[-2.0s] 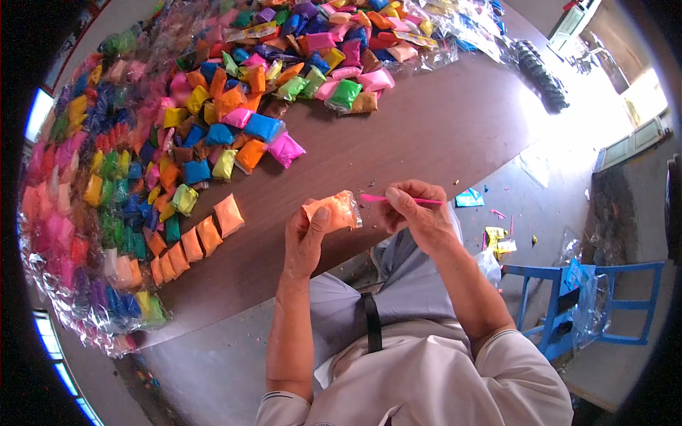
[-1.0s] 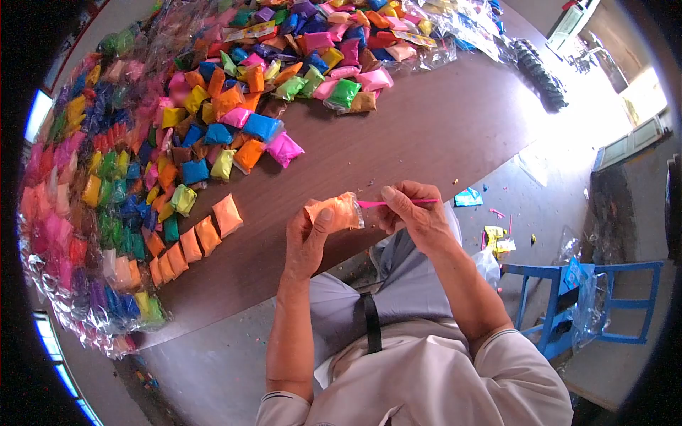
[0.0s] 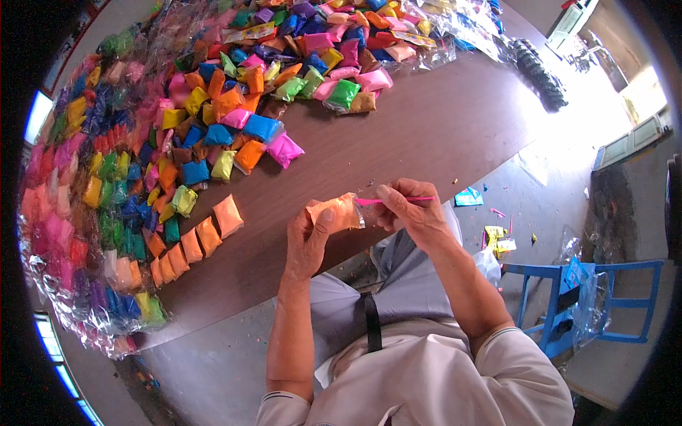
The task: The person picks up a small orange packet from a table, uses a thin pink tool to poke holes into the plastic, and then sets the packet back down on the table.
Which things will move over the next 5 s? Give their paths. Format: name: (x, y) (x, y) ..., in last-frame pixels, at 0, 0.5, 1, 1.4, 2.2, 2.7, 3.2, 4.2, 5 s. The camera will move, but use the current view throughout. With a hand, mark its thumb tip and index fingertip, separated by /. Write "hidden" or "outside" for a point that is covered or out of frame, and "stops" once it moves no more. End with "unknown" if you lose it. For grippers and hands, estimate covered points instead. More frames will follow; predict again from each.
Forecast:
thin pink plastic tool: (394, 200) (398, 200) (397, 201) (395, 201) (391, 210) (383, 211) (406, 198) (386, 211) (395, 213)
right hand: (384, 188)/(380, 206) (389, 186)/(387, 207) (387, 187)/(385, 208) (383, 189)/(382, 207) (370, 211)/(371, 206) (360, 205)/(370, 202) (386, 188)/(394, 189) (365, 202)/(375, 204) (370, 209)/(385, 211)

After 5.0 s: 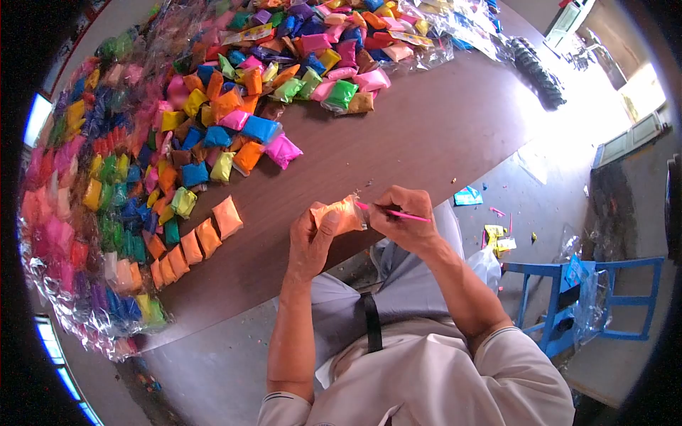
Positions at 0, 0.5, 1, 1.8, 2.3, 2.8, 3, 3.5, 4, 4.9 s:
thin pink plastic tool: (393, 213) (387, 207) (401, 199) (416, 211) (411, 207) (404, 207) (402, 202) (396, 196) stops
right hand: (368, 209)/(383, 211) (368, 196)/(379, 200) (372, 193)/(374, 189) (400, 200)/(390, 192) (389, 205)/(378, 214) (389, 208)/(381, 202) (386, 204)/(382, 205) (379, 198)/(376, 197) (375, 198)/(371, 198) (370, 207)/(370, 210)

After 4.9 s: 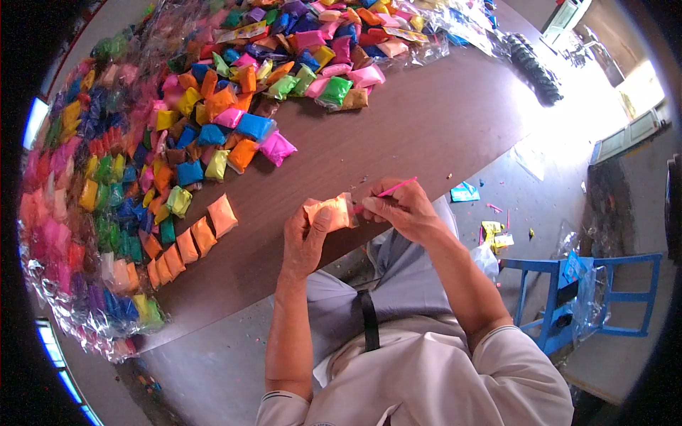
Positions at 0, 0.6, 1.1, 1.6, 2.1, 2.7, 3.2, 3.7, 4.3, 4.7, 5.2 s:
small light orange packet: (331, 213) (330, 213) (329, 214) (328, 213) (328, 214) (330, 215) (330, 216) (330, 215) (330, 215) (301, 209) (266, 224)
thin pink plastic tool: (387, 193) (383, 196) (381, 198) (381, 201) (379, 202) (375, 204) (376, 204) (393, 196) (482, 189) (517, 191) (418, 119)
left hand: (325, 209)/(328, 214) (324, 208)/(327, 215) (322, 207)/(328, 213) (321, 207)/(326, 213) (321, 207)/(327, 213) (323, 208)/(328, 213) (324, 209)/(329, 214) (322, 207)/(328, 213) (323, 208)/(329, 212) (280, 201)/(299, 196) (247, 220)/(267, 217)
right hand: (364, 203)/(364, 206) (365, 206)/(365, 211) (365, 210)/(365, 216) (364, 212)/(364, 216) (363, 213)/(364, 218) (361, 217)/(359, 223) (363, 217)/(361, 222) (383, 201)/(378, 208) (479, 186)/(478, 185) (508, 180)/(506, 169) (423, 116)/(421, 90)

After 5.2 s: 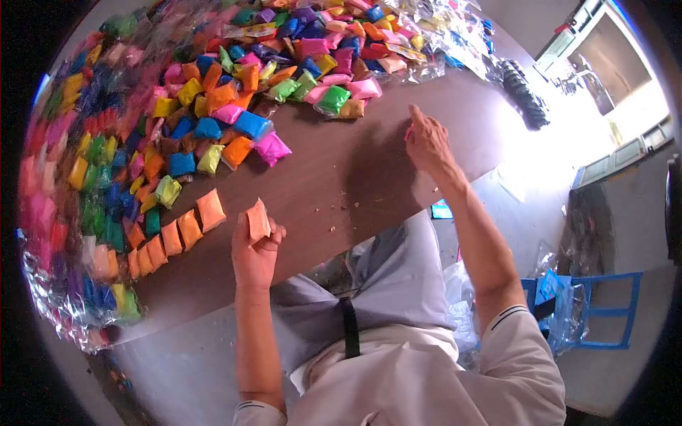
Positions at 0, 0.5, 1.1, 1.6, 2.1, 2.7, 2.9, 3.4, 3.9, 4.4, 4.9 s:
small light orange packet: (258, 220) (220, 216) (205, 217) (211, 239) (220, 240) (225, 239) (226, 239) (246, 236) (274, 244) stops
thin pink plastic tool: (409, 134) (403, 106) stops
left hand: (239, 215)/(260, 214) (208, 212)/(221, 213) (192, 215)/(206, 205) (201, 235)/(215, 237) (205, 235)/(220, 236) (209, 234)/(225, 229) (211, 237)/(225, 229) (225, 230)/(245, 225) (265, 240)/(268, 240) stops
right hand: (415, 132)/(416, 107) (288, 243)/(291, 206) (337, 195)/(338, 206) (261, 245)/(269, 200) (493, 181)/(499, 178) (286, 245)/(303, 193) (281, 240)/(299, 192) (511, 228)/(513, 224) (378, 313)/(371, 306) (397, 271)/(396, 256) (440, 198)/(440, 194)

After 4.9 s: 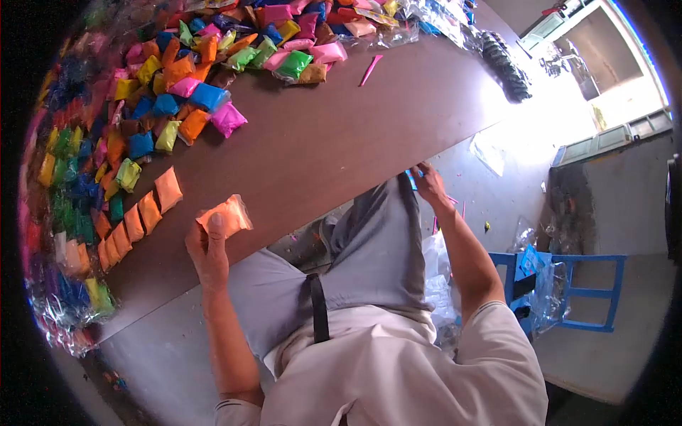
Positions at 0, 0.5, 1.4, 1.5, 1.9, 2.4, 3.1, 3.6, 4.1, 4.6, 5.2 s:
right hand: (412, 168)/(412, 164) (399, 148)/(402, 134) (280, 240)/(279, 235) (255, 217)/(253, 217) (240, 205)/(240, 213) (239, 209)/(241, 219) (239, 210)/(236, 218) (241, 212)/(242, 214) (244, 217)/(247, 209) (244, 214)/(242, 210) (245, 229)/(241, 210)

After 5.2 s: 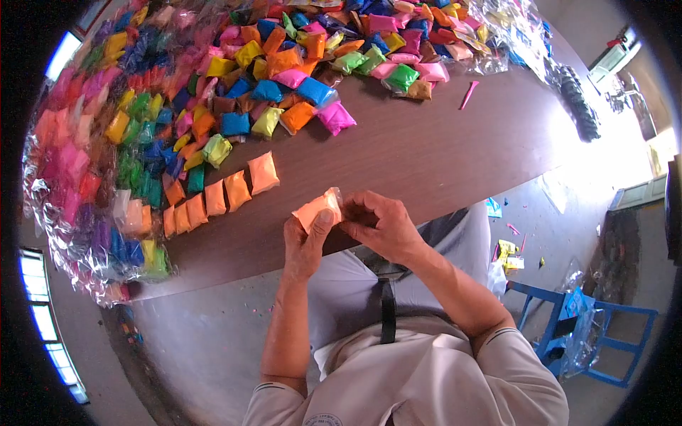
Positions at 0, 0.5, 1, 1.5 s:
right hand: (347, 225)/(346, 206) (352, 230)/(351, 215) (352, 232)/(350, 218) (351, 230)/(356, 224)

